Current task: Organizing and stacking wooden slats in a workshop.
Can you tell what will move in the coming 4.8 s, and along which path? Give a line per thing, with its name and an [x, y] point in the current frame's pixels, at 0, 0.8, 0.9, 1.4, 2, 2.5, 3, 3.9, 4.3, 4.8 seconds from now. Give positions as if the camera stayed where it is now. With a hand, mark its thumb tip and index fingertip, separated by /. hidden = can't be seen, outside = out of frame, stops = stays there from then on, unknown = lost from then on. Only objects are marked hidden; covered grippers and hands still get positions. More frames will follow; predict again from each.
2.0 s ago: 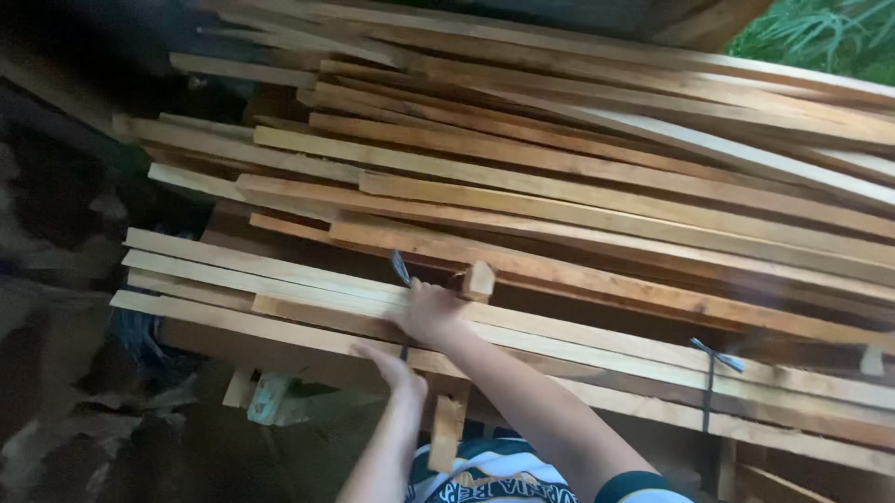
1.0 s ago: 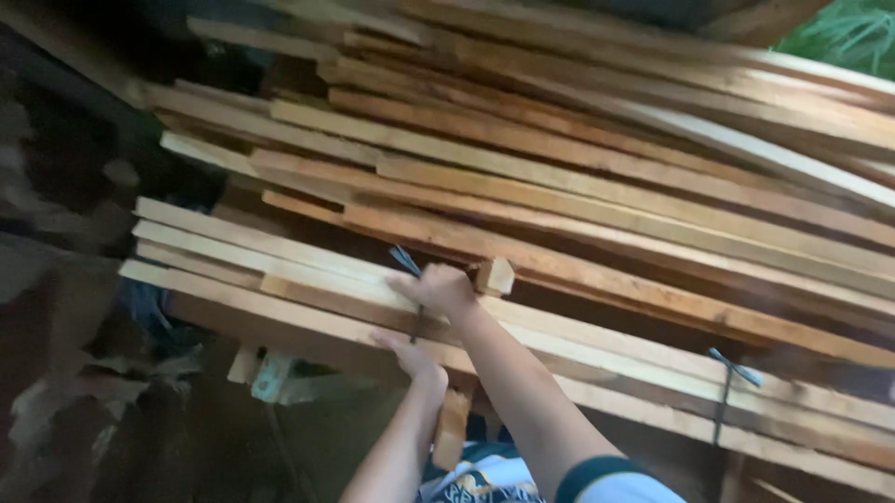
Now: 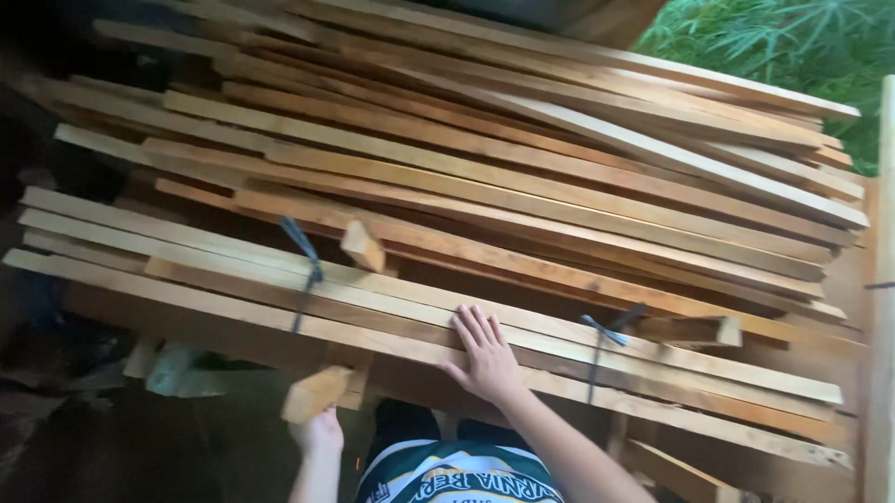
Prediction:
tied bundle of wooden slats: [434, 324] [437, 342] [438, 344] [434, 346] [441, 355] [542, 454] outside [892, 464] [848, 400] [847, 388]
left hand: [306, 395]/[304, 388] [354, 357]/[369, 363] [356, 358]/[367, 359] [356, 354]/[366, 359] [345, 355]/[350, 367] [419, 459]/[428, 427] outside outside/[879, 407] outside/[829, 351] [892, 318]/[821, 329]
right hand: [442, 364]/[455, 314] [477, 331]/[514, 337] [481, 333]/[523, 335] [485, 328]/[497, 333] [485, 341]/[508, 335] [644, 456]/[650, 434] outside outside [854, 473]/[819, 472] [867, 443]/[826, 447]

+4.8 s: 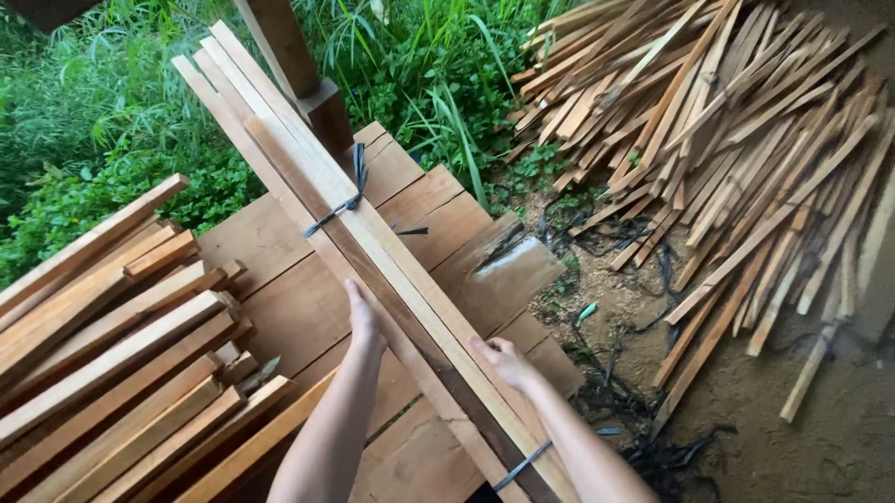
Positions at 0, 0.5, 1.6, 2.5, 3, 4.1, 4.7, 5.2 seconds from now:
tied bundle of wooden slats: [420, 321] [424, 321] [423, 316] [431, 319] [420, 317] [450, 326] [459, 323] [452, 313]
left hand: [347, 273]/[371, 294] [387, 335]/[394, 339] [454, 395]/[445, 395] [461, 396]/[452, 393] [458, 401]/[450, 396] outside outside [575, 491]/[564, 484]
right hand: [471, 341]/[479, 354] [482, 335]/[488, 346] [509, 361]/[501, 363] [514, 364]/[508, 361] [522, 384]/[520, 373] [610, 494]/[614, 475] [625, 476]/[619, 467] [606, 465]/[610, 461]

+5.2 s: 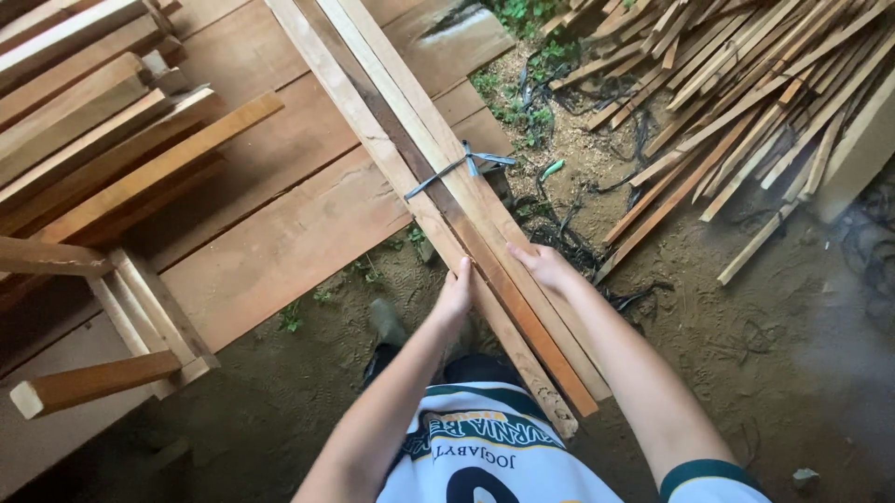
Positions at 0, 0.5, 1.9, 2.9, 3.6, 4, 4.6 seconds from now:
tied bundle of wooden slats: [385, 101] outside stops
yellowish tan wooden slat: [42, 144] [42, 144] [42, 144] [42, 144] outside outside outside
reddish brown wooden slat: [49, 81] [49, 81] [49, 81] [49, 81] [49, 81] [49, 81] outside
left hand: [468, 257]/[466, 268] [313, 280]/[280, 250] outside outside outside outside outside
right hand: [506, 250]/[513, 259] [390, 260]/[413, 224] outside outside outside outside outside

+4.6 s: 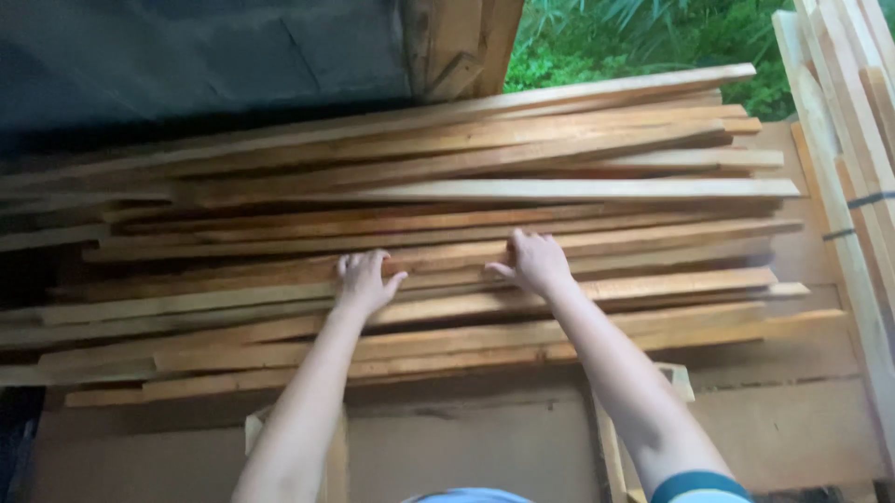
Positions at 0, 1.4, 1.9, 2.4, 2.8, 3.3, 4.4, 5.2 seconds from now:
reddish brown wooden slat: [447, 257] [444, 391] [446, 434] [447, 468] [444, 478] [450, 470] stops
left hand: [399, 276]/[386, 258] [400, 402]/[396, 379] [409, 440]/[395, 420] [408, 471]/[394, 448] [398, 474]/[390, 450] [401, 477]/[390, 455] [425, 471]/[422, 449] [428, 473]/[423, 465]
right hand: [491, 267]/[514, 248] [491, 399]/[493, 375] [483, 432]/[492, 412] [485, 464]/[492, 443] [487, 469]/[498, 444] [493, 465]/[512, 446] [492, 463]/[503, 452] [489, 468]/[503, 458]

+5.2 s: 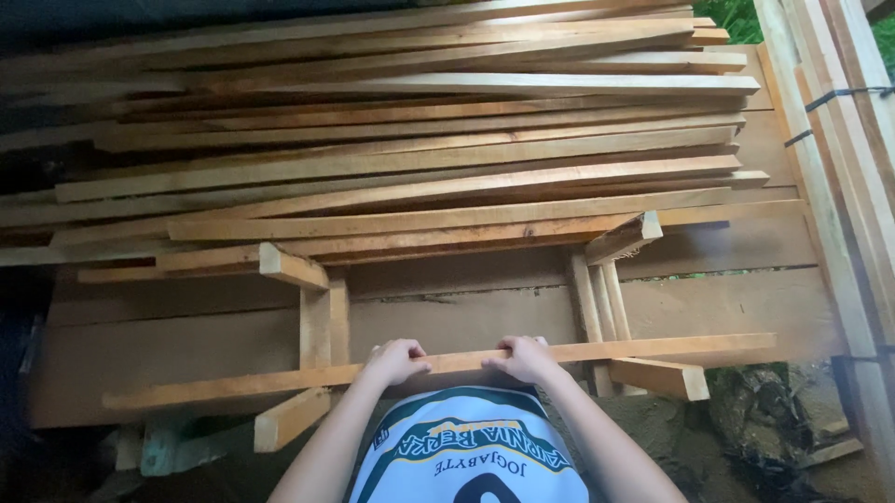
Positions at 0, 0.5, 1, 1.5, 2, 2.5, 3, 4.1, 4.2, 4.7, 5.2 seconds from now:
yellowish tan wooden slat: [454, 217] [454, 217] [448, 198] [451, 169] stops
orange knotted wooden slat: [473, 235] [473, 235] [473, 235] [463, 227] [441, 181] [437, 217] [452, 305] [441, 311] [439, 321] [438, 341] [442, 342]
left hand: [428, 367]/[424, 362] [407, 241]/[396, 213] [395, 222]/[389, 196] [413, 265]/[408, 230] [391, 204]/[388, 174] [372, 244]/[356, 201] [423, 330]/[421, 309] [430, 338]/[413, 311] [429, 355]/[412, 319] [425, 364]/[411, 336] [433, 365]/[412, 342]
right hand: [485, 361]/[498, 356] [497, 239]/[513, 202] [505, 215]/[507, 188] [474, 254]/[478, 217] [479, 203]/[483, 171] [496, 241]/[501, 202] [474, 321]/[485, 304] [459, 315]/[472, 308] [459, 323]/[470, 313] [457, 342]/[469, 333] [458, 350]/[473, 339]

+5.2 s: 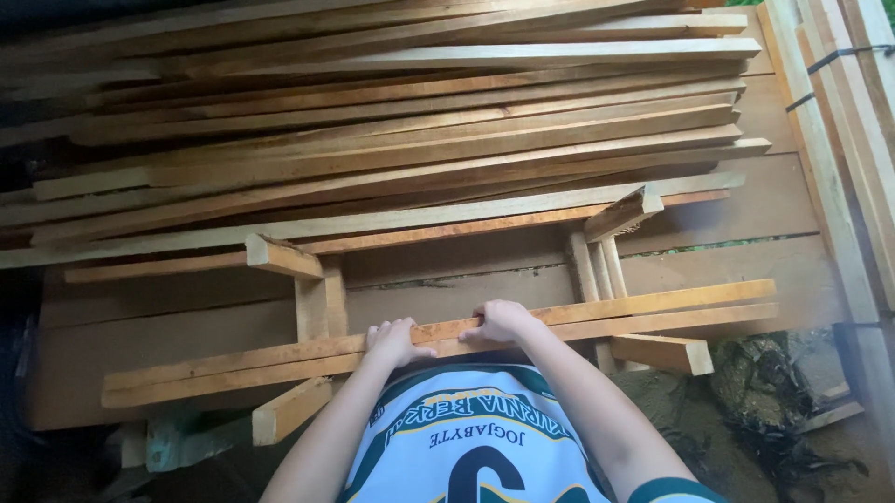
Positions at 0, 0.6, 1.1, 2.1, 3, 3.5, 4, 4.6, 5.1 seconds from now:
reddish brown wooden slat: [445, 349] [445, 349] [445, 349] [445, 349] [447, 346] [446, 331] [446, 294] stops
left hand: [436, 355]/[415, 332] [408, 343]/[406, 336] [420, 357]/[405, 328] [428, 358]/[417, 326] [399, 359]/[412, 330] [401, 353]/[410, 328] [404, 311]/[404, 298] [417, 366]/[406, 345] [410, 360]/[403, 346]
right hand: [461, 339]/[476, 328] [460, 333]/[464, 320] [457, 334]/[466, 314] [456, 363]/[459, 317] [481, 354]/[465, 324] [476, 335]/[474, 321] [479, 301]/[479, 288] [493, 355]/[498, 332] [481, 347]/[494, 328]

